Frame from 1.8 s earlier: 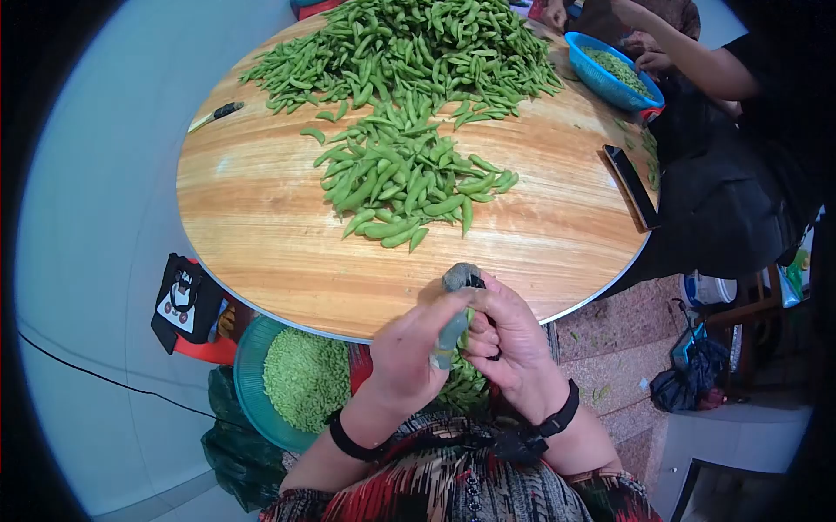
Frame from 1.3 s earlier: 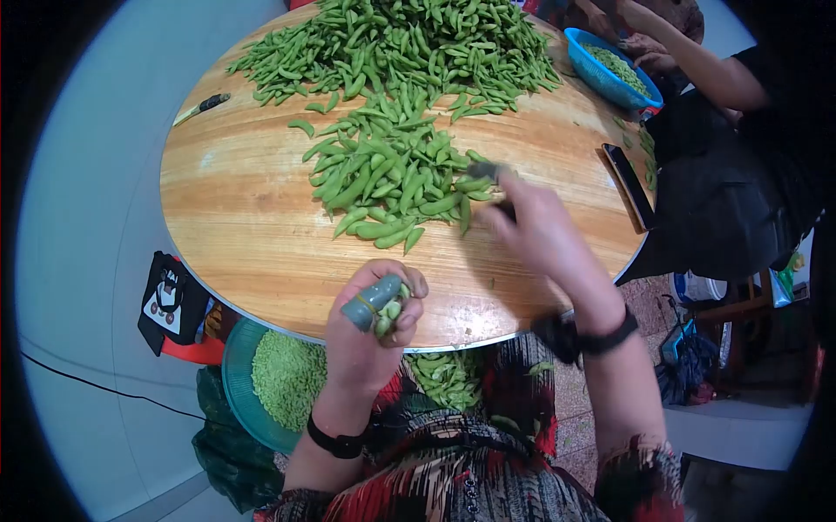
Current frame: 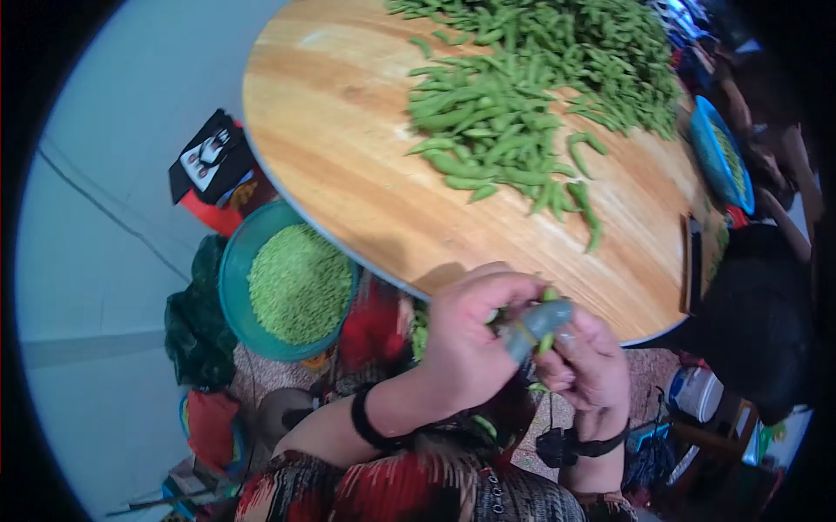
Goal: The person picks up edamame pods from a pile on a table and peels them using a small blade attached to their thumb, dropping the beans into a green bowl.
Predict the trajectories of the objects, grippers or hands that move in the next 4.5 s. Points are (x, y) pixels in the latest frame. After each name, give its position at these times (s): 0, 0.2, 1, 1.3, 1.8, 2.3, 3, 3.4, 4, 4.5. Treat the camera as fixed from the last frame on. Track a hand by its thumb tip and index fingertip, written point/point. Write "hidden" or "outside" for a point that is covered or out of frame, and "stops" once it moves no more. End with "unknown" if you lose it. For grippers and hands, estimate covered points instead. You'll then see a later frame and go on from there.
small blade with dark wrapped handle: (562, 295) (555, 312) (525, 243) (539, 244) (448, 288) (444, 333) (620, 235) (603, 296) (563, 307) (555, 293)
green edamame pod: (547, 320) (538, 325) (517, 221) (512, 222) (411, 271) hidden hidden hidden hidden hidden
green edamame pod: (593, 230) (593, 230) (593, 230) (593, 230) (593, 230) (593, 230) (595, 230) (556, 271) (525, 277) (514, 278)
handful of shelled beans: (498, 317) hidden hidden hidden (363, 295) hidden hidden hidden hidden hidden
left hand: (542, 316)/(531, 305) (522, 311)/(539, 299) (501, 221)/(521, 201) (487, 235)/(495, 210) (383, 304)/(394, 271) (337, 304)/(335, 301) (392, 378)/(413, 361) (548, 306)/(580, 287) (540, 285)/(540, 288) (520, 289)/(532, 274)
right hand: (560, 323)/(536, 320) (555, 323)/(533, 326) (501, 261)/(520, 260) (504, 253)/(524, 251) (419, 296)/(422, 296) (433, 352)/(454, 356) (606, 242)/(619, 245) (574, 306)/(568, 298) (557, 318)/(540, 336) (546, 301)/(532, 315)

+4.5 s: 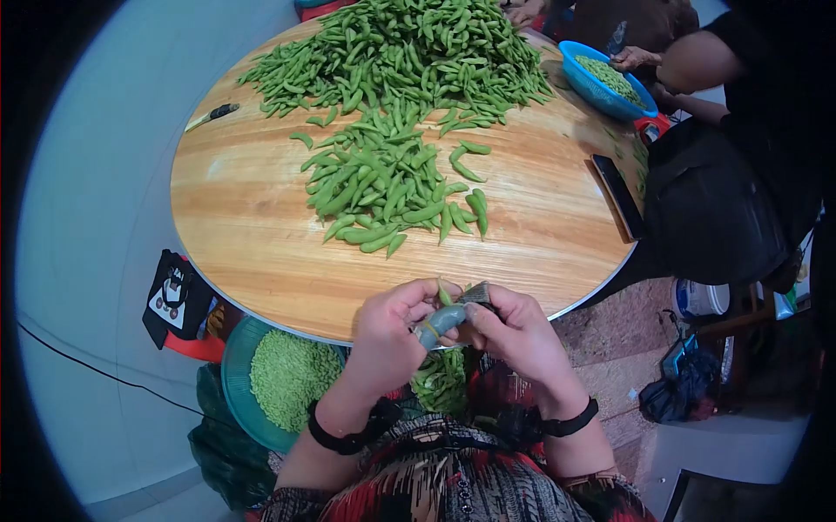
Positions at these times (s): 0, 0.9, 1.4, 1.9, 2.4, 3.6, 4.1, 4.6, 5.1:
small blade with dark wrapped handle: (477, 296) (454, 323) (455, 328) hidden hidden (440, 300) (494, 221) (462, 295) (449, 314)
green edamame pod: (445, 299) (443, 329) (439, 333) hidden hidden hidden hidden hidden hidden
green edamame pod: (445, 223) (445, 223) (445, 223) (427, 235) (408, 248) (413, 304) (451, 363) hidden hidden
green edamame pod: (481, 210) (481, 210) (481, 210) (481, 210) (481, 210) (481, 210) (479, 224) (424, 294) (422, 311)
left hand: (444, 308)/(449, 292) (438, 318)/(440, 314) (440, 334)/(436, 330) (410, 351)/(422, 339) (400, 306)/(393, 268) (422, 313)/(427, 305) (452, 341)/(464, 313) (426, 314)/(432, 302) (415, 322)/(423, 315)
right hand: (472, 306)/(467, 321) (446, 351)/(456, 362) (446, 348)/(452, 365) (401, 241)/(421, 244) (419, 252)/(428, 251) (429, 316)/(429, 331) (487, 235)/(502, 226) (463, 306)/(454, 327) (446, 326)/(441, 347)

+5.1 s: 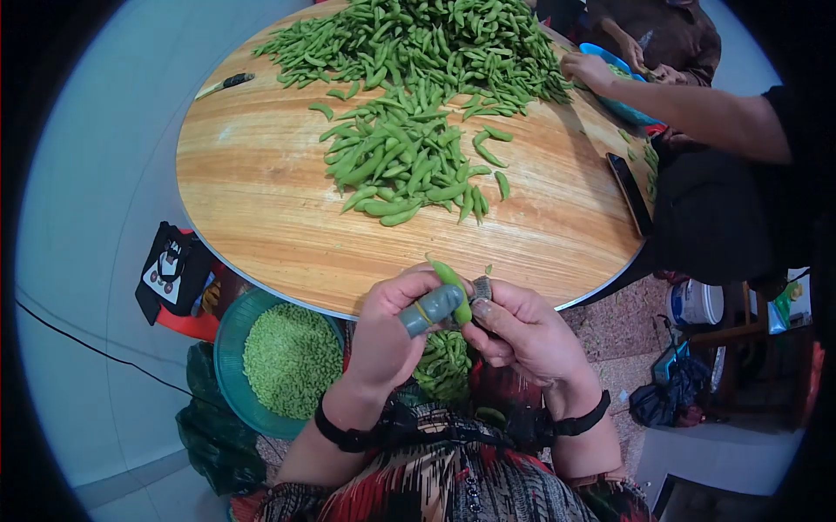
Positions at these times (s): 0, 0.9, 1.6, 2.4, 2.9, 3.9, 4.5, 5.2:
small blade with dark wrapped handle: (481, 290) (486, 246) (483, 251) (517, 177) (485, 193) (469, 282) (470, 281) (495, 243)
green edamame pod: (452, 286) (459, 254) (469, 282) (510, 326) hidden hidden hidden hidden
green edamame pod: (503, 185) (503, 185) (503, 185) (502, 179) (505, 192) (509, 219) stops
green edamame pod: (477, 202) (477, 202) (477, 202) (477, 202) (470, 201) (443, 283) (445, 286) (488, 363)
green edamame pod: (466, 205) (466, 205) (466, 205) (466, 205) (466, 205) (466, 205) (466, 205) (472, 241)
left hand: (446, 295)/(455, 288) (449, 280)/(455, 227) (450, 309)/(476, 252) (477, 329)/(496, 307) (478, 331)/(490, 326) (428, 275)/(431, 266) (453, 303)/(451, 283) (477, 342)/(493, 337)
right hand: (476, 301)/(471, 323) (466, 252)/(464, 260) (482, 256)/(479, 257) (510, 185)/(522, 183) (489, 209)/(498, 198) (473, 293)/(465, 324) (460, 294)/(450, 308) (485, 254)/(496, 248)

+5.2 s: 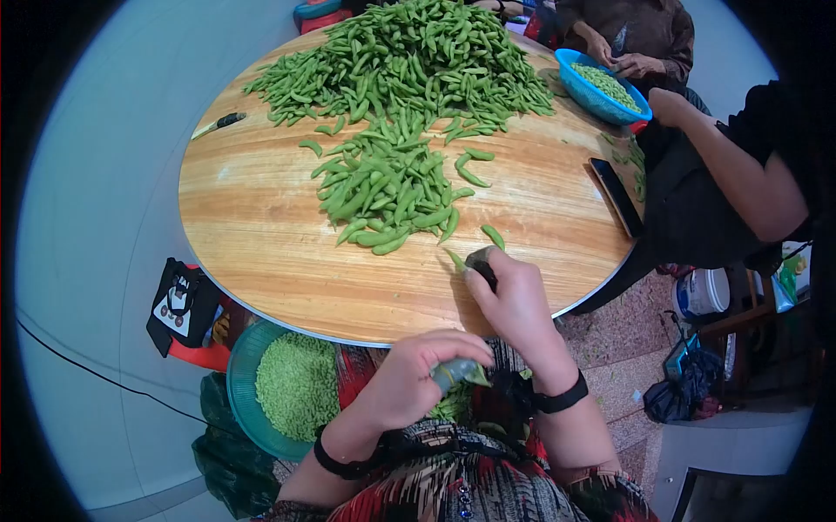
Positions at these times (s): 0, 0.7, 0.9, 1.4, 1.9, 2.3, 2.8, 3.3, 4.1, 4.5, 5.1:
small blade with dark wrapped handle: (479, 262) (467, 315) (468, 319) (458, 295) (463, 285) (467, 279) (465, 286) (494, 256) (466, 297) (469, 294) (473, 179)
green edamame pod: (494, 236) (494, 236) (494, 236) (494, 236) (494, 236) (494, 236) (494, 236) (464, 267) (446, 293) (440, 294) (438, 296)
green edamame pod: (457, 262) (439, 309) (448, 329) (425, 293) (429, 289) (441, 307) (467, 328) hidden hidden hidden hidden
curved green edamame pod: (466, 171) (466, 171) (466, 171) (466, 171) (466, 171) (466, 171) (466, 171) (466, 171) (466, 171) (466, 171) (464, 189)
handful of shelled beans: (404, 322) (404, 324) (403, 321) (402, 314) (405, 315) (424, 325) (406, 323) (406, 316) (408, 306) (417, 309) hidden
left hand: (466, 357)/(481, 351) (436, 315)/(436, 303) (441, 328)/(444, 315) (433, 314)/(441, 292) (433, 304)/(439, 273) (449, 318)/(437, 265) (430, 319)/(431, 296) (452, 307)/(459, 272) (438, 299)/(444, 282) (456, 310)/(455, 295) (422, 303)/(437, 278)
right hand: (470, 274)/(481, 267) (468, 326)/(466, 352) (468, 327)/(464, 348) (454, 304)/(454, 323) (447, 300)/(456, 297) (453, 294)/(451, 291) (456, 302)/(448, 307) (479, 264)/(488, 266) (466, 307)/(459, 328) (455, 308)/(453, 326) (476, 187)/(481, 177)

